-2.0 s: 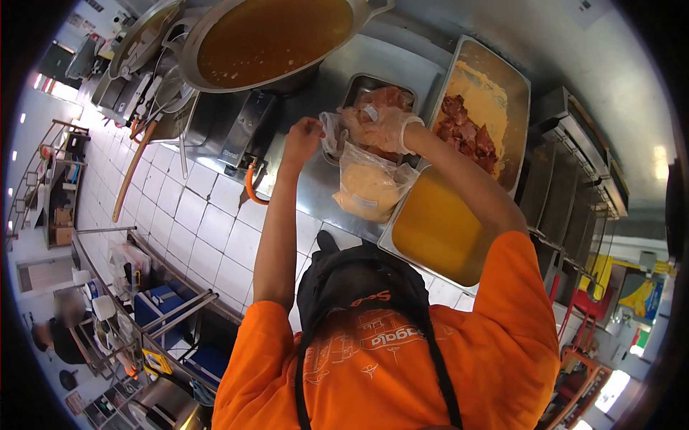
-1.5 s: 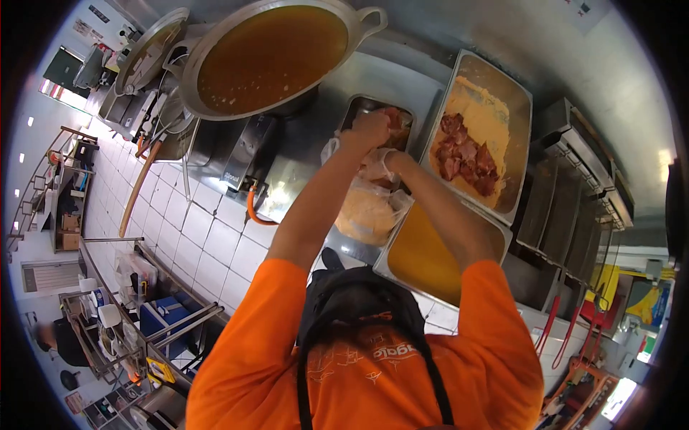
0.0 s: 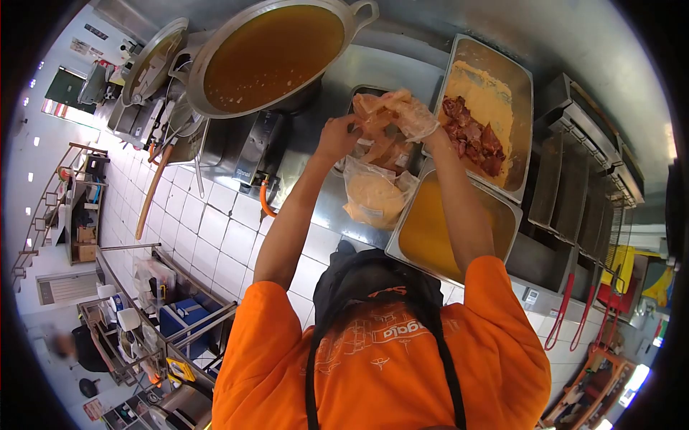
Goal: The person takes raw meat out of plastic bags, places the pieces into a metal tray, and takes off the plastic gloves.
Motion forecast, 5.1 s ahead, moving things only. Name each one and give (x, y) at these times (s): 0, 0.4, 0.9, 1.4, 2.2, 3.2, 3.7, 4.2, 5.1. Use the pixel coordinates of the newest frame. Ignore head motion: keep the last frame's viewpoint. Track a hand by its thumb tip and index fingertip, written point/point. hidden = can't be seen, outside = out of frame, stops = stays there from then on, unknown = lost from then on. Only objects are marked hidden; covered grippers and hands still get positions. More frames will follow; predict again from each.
clear plastic meat bag with white label: (376, 120) (379, 115) (372, 117) (369, 115) (355, 132) (364, 132) (374, 129) (376, 126) (363, 125)
left hand: (360, 129)/(360, 124) (365, 113)/(361, 100) (359, 98)/(354, 100) (363, 93)/(359, 93) (336, 103)/(334, 114) (340, 98)/(350, 114) (363, 103)/(370, 121) (350, 138)/(342, 140) (340, 121)/(342, 125)
right hand: (387, 111)/(382, 103) (382, 101)/(379, 97) (384, 120)/(381, 116) (366, 118)/(357, 118) (357, 140)/(357, 136) (371, 132)/(371, 134) (376, 145)/(375, 139) (379, 142)/(379, 137) (378, 134)/(368, 137)

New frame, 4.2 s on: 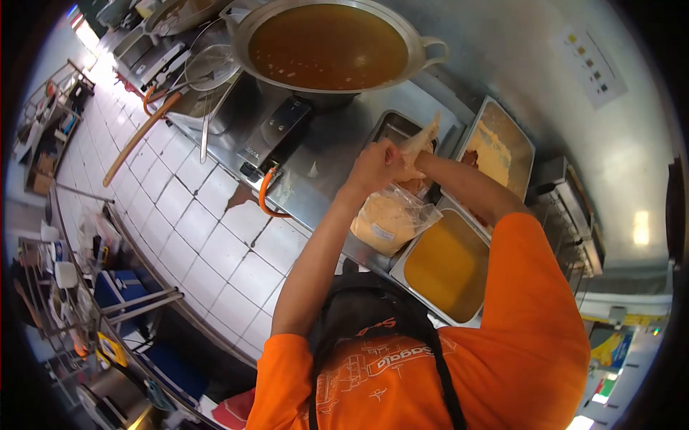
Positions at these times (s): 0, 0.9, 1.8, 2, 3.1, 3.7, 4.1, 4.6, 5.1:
clear plastic meat bag with white label: (412, 154) (412, 149) (400, 147) (398, 154) (393, 159) (398, 154) (398, 149) (401, 150) (404, 145)
raw meat piece: hidden hidden hidden hidden hidden (421, 160) (448, 163) (490, 198) (517, 224)
left hand: (405, 157)/(392, 156) (390, 138)/(388, 142) (409, 168)/(399, 150) (409, 173)/(403, 142) (374, 162)/(368, 161) (385, 154)/(383, 151) (380, 150)/(377, 148) (377, 146)/(376, 149) (389, 147)/(387, 147)
right hand: (399, 168)/(398, 164) (424, 163)/(412, 162) (403, 161)/(405, 160) (396, 158)/(400, 156) (390, 161)/(393, 144) (406, 159)/(401, 155) (425, 147)/(421, 151) (449, 172)/(444, 174) (495, 204)/(492, 203)

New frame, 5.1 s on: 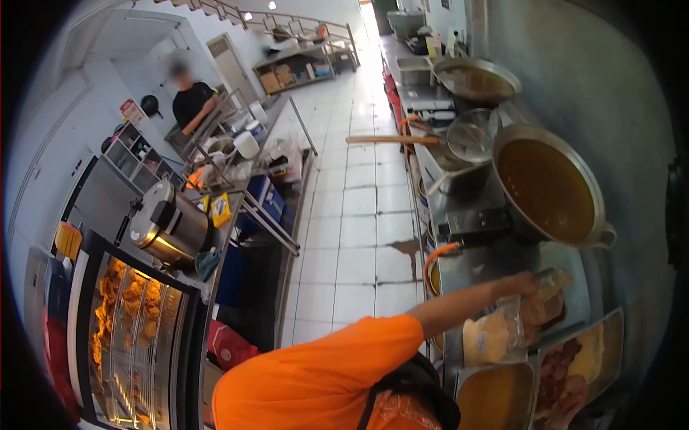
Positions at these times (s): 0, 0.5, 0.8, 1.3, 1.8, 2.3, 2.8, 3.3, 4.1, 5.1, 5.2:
clear plastic meat bag with white label: (545, 296) (547, 301) (548, 305) (554, 307) (555, 298) (542, 305) (540, 312) (542, 304) (565, 311) (566, 314) (567, 306)
raw meat piece: (562, 406) (563, 397) (572, 389) (566, 391) (562, 396) stops
left hand: (535, 289)/(534, 289) (543, 291)/(543, 290) (540, 292)/(542, 294) (548, 294)/(547, 294) (553, 290)/(552, 293) (535, 299)/(534, 296) (534, 305)/(531, 301) (532, 299)/(530, 297) (543, 287)/(541, 283) (558, 284)/(558, 284) (545, 278)/(547, 277)
right hand: (562, 384)/(560, 383) (566, 376)/(565, 373) (570, 387)/(571, 385) (569, 393)/(574, 392) (552, 309)/(551, 306) (533, 306)/(534, 305) (529, 313)/(529, 312) (533, 314)/(532, 312) (570, 325)/(568, 316) (564, 307)/(562, 302) (571, 310)/(570, 306)

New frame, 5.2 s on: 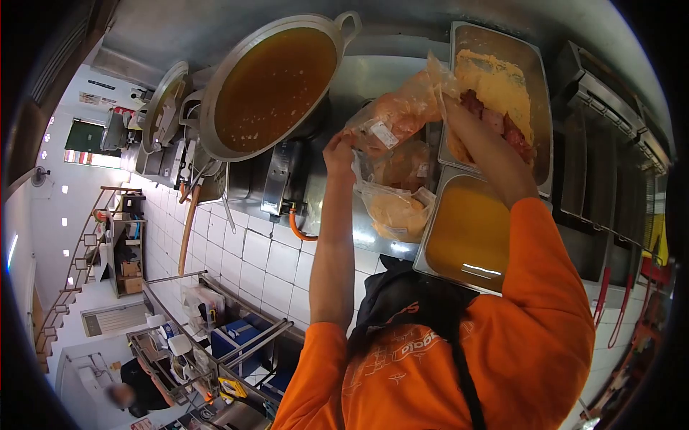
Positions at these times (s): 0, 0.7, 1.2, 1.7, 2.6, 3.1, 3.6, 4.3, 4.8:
clear plastic meat bag with white label: (401, 111) (406, 96) (425, 106) (429, 101) (403, 88) (414, 97) (407, 122) (418, 123) (416, 94)
raw meat piece: hidden (403, 102) (412, 111) (422, 109) (507, 132) (502, 132) stops
pink raw meat piece: hidden hidden hidden hidden (390, 117) (390, 122) (376, 131) (416, 117) (470, 65)
left hand: (351, 135)/(353, 130) (407, 128)/(378, 99) (396, 121)/(392, 94) (404, 127)/(392, 104) (380, 109)/(385, 107) (391, 104)/(391, 103) (402, 97)/(403, 96) (419, 100)/(415, 98) (386, 83)/(387, 84)
right hand: (408, 108)/(404, 106) (421, 99)/(418, 96) (421, 117)/(420, 114) (433, 111)/(432, 107) (500, 114)/(506, 105) (414, 102)/(408, 100) (406, 123)/(404, 125) (416, 123)/(415, 120) (483, 80)/(476, 69)

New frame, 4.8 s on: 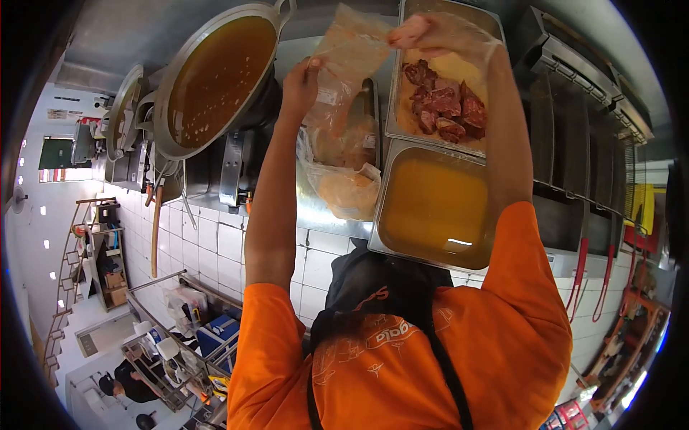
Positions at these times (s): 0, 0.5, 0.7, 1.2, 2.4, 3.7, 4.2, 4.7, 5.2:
clear plastic meat bag with white label: (344, 67) (348, 73) (335, 82) (300, 108) (324, 129) (313, 152) stops
pink raw meat piece: (410, 31) (432, 97) stops
left hand: (319, 61)/(322, 61) (327, 83)/(333, 80) (322, 78)/(330, 75) (293, 139)/(289, 139) (301, 175)/(297, 159) (326, 141)/(344, 129) (311, 98)/(340, 98) (318, 78)/(351, 80) (329, 75)/(361, 92)
right hand: (423, 44)/(416, 35) (385, 60)/(388, 28) (341, 81)/(331, 58) (318, 97)/(313, 89) (350, 142)/(340, 132) (347, 76)/(356, 70) (330, 91)/(333, 81) (343, 87)/(347, 75) (349, 91)/(338, 97)

